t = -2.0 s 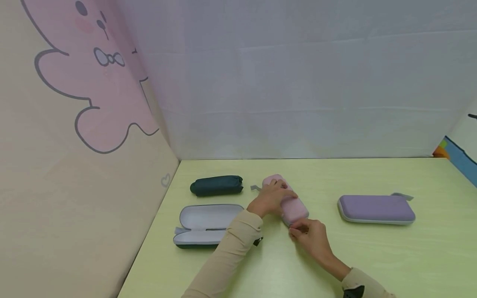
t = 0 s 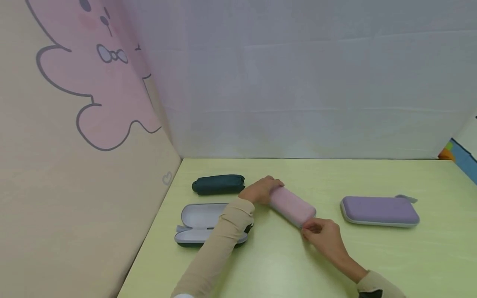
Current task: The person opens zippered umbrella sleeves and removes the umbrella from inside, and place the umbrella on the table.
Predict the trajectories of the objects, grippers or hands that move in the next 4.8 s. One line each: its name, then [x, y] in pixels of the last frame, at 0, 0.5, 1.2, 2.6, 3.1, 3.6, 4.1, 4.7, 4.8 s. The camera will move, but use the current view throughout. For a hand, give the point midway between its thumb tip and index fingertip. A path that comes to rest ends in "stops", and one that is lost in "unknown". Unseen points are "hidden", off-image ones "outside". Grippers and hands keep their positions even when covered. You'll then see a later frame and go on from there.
left hand: [275, 193] [271, 201] [272, 207] stops
right hand: [301, 230] [310, 228] [316, 223] [312, 225] [309, 225] [306, 225] [301, 225] [294, 225] [293, 225]

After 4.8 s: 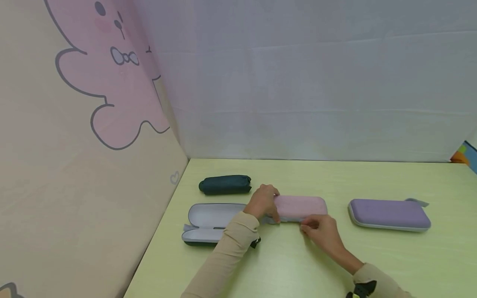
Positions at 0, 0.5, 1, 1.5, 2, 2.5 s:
right hand: [300, 226] [295, 227] [289, 227] stops

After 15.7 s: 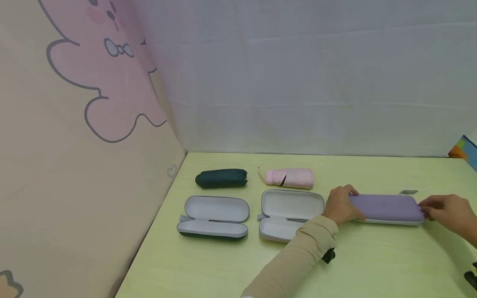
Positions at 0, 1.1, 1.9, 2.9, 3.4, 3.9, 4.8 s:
right hand: [424, 207] [426, 216] [425, 223] [419, 229] [414, 230] [409, 231] [400, 231]

